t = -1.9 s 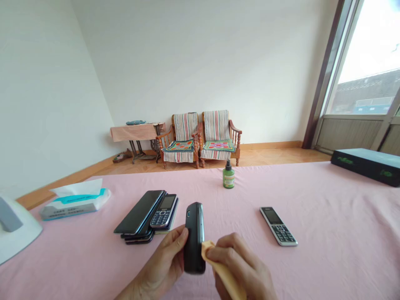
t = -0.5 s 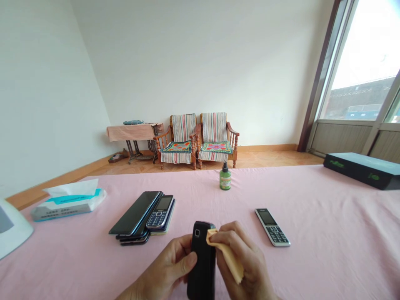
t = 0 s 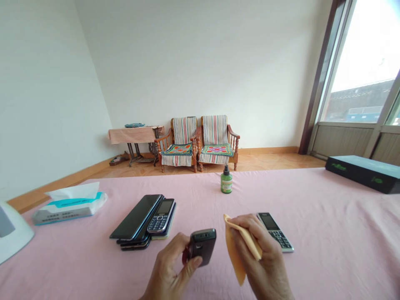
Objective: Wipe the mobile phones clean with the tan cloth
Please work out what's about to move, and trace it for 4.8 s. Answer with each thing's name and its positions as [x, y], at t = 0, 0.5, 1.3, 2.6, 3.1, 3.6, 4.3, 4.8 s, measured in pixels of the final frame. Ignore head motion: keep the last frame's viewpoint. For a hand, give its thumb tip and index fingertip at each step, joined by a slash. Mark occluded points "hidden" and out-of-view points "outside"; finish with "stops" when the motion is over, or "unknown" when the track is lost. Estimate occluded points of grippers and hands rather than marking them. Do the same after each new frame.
black mobile phone: [201, 247] [203, 251] [201, 249] [200, 250] [206, 268] [205, 265] [187, 229] [194, 237]
tan cloth: [239, 247] [231, 255] [231, 256] [229, 260] [221, 259] [220, 260] [226, 259] [206, 295]
left hand: [200, 255]/[198, 257] [205, 263]/[202, 264] [201, 258]/[205, 252] [205, 257]/[205, 257] [214, 263]/[206, 270] [215, 264]/[209, 269] [182, 224]/[184, 229] [191, 232]/[195, 244]
right hand: [235, 231]/[230, 229] [222, 243]/[220, 237] [224, 243]/[217, 240] [222, 257]/[212, 250] [220, 259]/[206, 246] [218, 261]/[206, 251] [222, 255]/[214, 247] [202, 291]/[190, 280]

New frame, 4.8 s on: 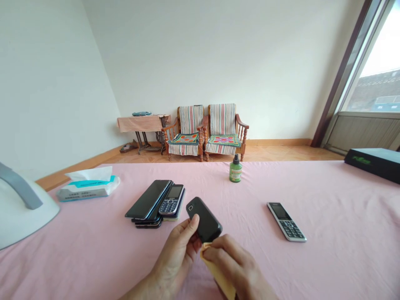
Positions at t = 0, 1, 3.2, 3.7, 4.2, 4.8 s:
black mobile phone: [204, 220] [221, 245] hidden [226, 249] stops
tan cloth: [218, 273] [250, 227] [220, 228] [249, 225] [234, 223] [226, 230]
left hand: [202, 216]/[205, 227] [224, 245]/[215, 220] unknown
right hand: [214, 270]/[203, 259] [243, 219]/[239, 216] [223, 227]/[214, 231] [239, 206]/[233, 214] [232, 224]/[224, 217] [224, 229]/[221, 240]

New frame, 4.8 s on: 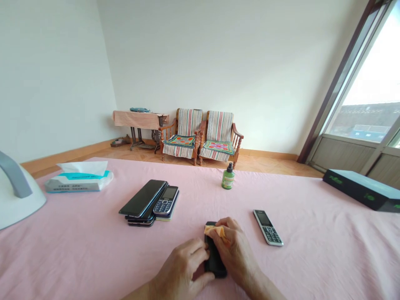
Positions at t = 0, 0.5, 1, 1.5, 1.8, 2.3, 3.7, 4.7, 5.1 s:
tan cloth: [216, 232] [215, 232] [215, 234] [216, 230] [219, 238] [214, 233] [212, 230] [214, 237] [217, 248]
right hand: [214, 231]/[211, 242] [219, 236]/[212, 236] [219, 234]/[214, 242] [221, 235]/[211, 235] [222, 240]/[213, 241] [220, 237]/[210, 239] [220, 236]/[210, 236] [219, 243]/[212, 243] [223, 251]/[216, 253]

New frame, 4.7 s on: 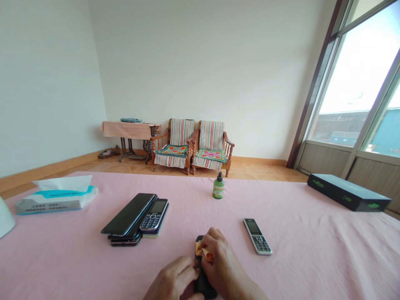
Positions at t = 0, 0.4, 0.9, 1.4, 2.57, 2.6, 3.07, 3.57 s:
tan cloth: [204, 252] [207, 263] [200, 241] [199, 244] [205, 282] [203, 278] [202, 266] [207, 256]
left hand: outside/[200, 288] outside/[204, 285] [194, 299]/[201, 287] [194, 298]/[201, 287] outside/[204, 249] outside/[204, 249] outside/[202, 249] outside/[200, 247]
right hand: [208, 258]/[201, 258] [213, 267]/[205, 270] [206, 243]/[195, 247] [207, 248]/[194, 250] [211, 281]/[194, 292] [211, 280]/[193, 289] [212, 272]/[195, 278] [214, 262]/[200, 261]

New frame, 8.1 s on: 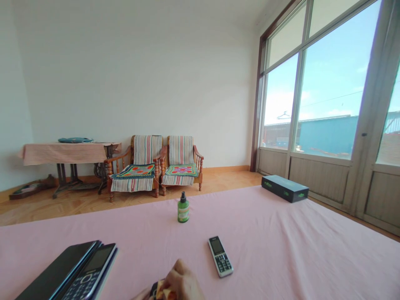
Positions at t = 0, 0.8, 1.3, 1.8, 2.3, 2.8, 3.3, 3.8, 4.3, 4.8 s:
tan cloth: [165, 292] outside [171, 299] [171, 295] [169, 298] [168, 297] [170, 294] [169, 289] [166, 293] [162, 297]
right hand: outside/[159, 296] outside outside outside outside outside [175, 298]/[164, 298] [173, 292]/[161, 296] [173, 299]/outside [169, 299]/outside

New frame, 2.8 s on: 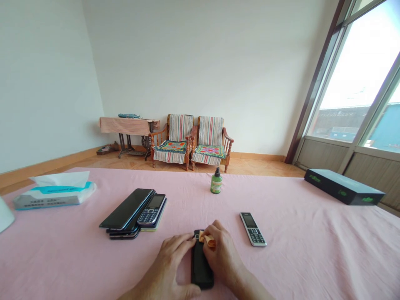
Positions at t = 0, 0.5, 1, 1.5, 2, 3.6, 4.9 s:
black mobile phone: [201, 259] [202, 260] [201, 259] [202, 260] [200, 263] [199, 269] hidden
tan cloth: [207, 239] [208, 238] [207, 234] [205, 236] [202, 237] [198, 261] hidden
left hand: [196, 294]/[197, 241] [196, 295]/[196, 242] [198, 296]/[197, 242] [197, 297]/[198, 242] outside/[194, 226] [201, 299]/[195, 223] unknown
right hand: [210, 245]/[202, 242] [211, 242]/[203, 239] [210, 237]/[201, 237] [210, 242]/[201, 242] [208, 240]/[197, 242] [205, 265]/[189, 270] unknown

